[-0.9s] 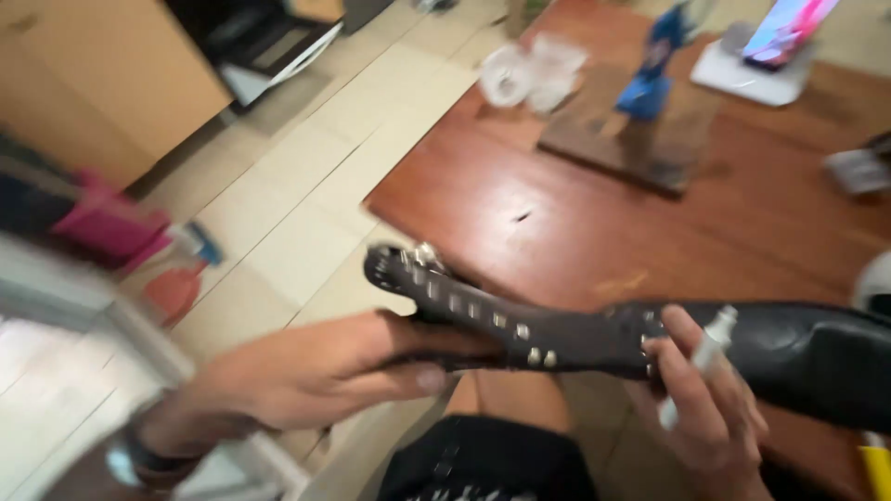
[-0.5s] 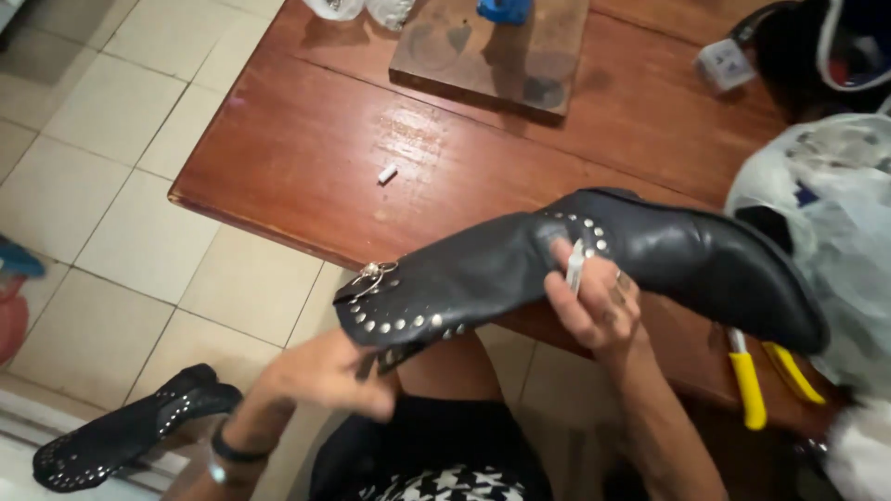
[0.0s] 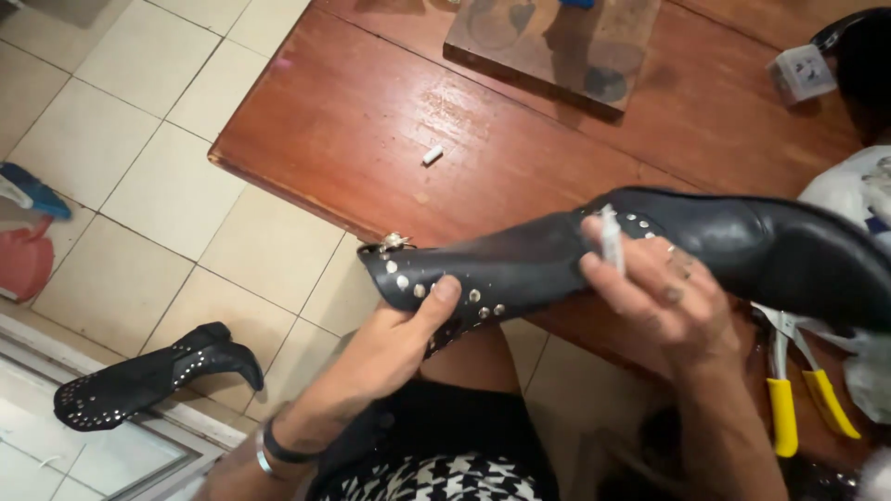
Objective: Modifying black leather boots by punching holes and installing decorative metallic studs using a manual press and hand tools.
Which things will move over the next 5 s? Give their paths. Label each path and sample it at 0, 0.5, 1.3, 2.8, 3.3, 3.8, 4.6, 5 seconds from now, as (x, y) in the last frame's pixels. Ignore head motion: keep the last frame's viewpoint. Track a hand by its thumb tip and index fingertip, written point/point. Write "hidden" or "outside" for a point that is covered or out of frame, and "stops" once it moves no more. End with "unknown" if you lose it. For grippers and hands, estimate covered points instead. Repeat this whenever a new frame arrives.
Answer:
black studded leather boot: (620, 248) (499, 427) (471, 400) (474, 407) (475, 409) (488, 425) (489, 432) (487, 434)
white marker pen: (611, 244) (520, 385) (513, 404) (489, 417) (487, 416) (498, 420) (500, 424) (493, 426)
left hand: (445, 279)/(468, 272) (391, 336)/(413, 356) (388, 360)/(398, 390) (340, 335)/(374, 409) (342, 334)/(375, 408) (347, 357)/(386, 414) (343, 372)/(379, 418) (346, 372)/(377, 422)
right hand: (606, 265)/(594, 257) (514, 480)/(501, 393) (541, 418)/(513, 395) (498, 413)/(487, 406) (497, 413)/(488, 403) (508, 419)/(498, 409) (509, 422)/(501, 413) (502, 428)/(493, 415)

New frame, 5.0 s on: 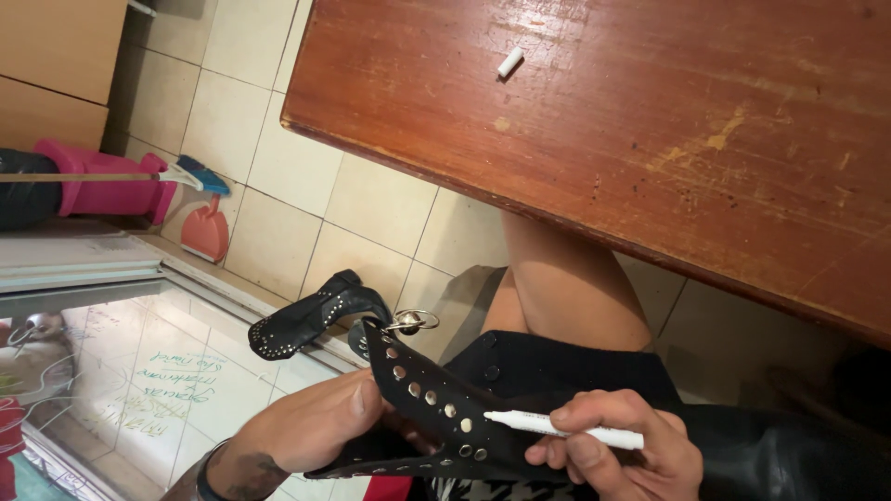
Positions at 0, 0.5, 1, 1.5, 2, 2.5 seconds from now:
black studded leather boot: (557, 436) (556, 435) (555, 429) (555, 429) (554, 429) (607, 407)
white marker pen: (564, 427) (570, 425) (573, 441) (568, 441) (569, 442) (703, 311)
left hand: (364, 382)/(430, 411) (365, 380)/(432, 405) (363, 376)/(438, 403) (363, 376)/(437, 412) (362, 375)/(438, 408) (385, 298)/(462, 348)
right hand: (576, 430)/(564, 412) (585, 423)/(569, 410) (580, 428)/(571, 429) (577, 428)/(570, 428) (580, 429)/(570, 429) (749, 313)/(714, 302)

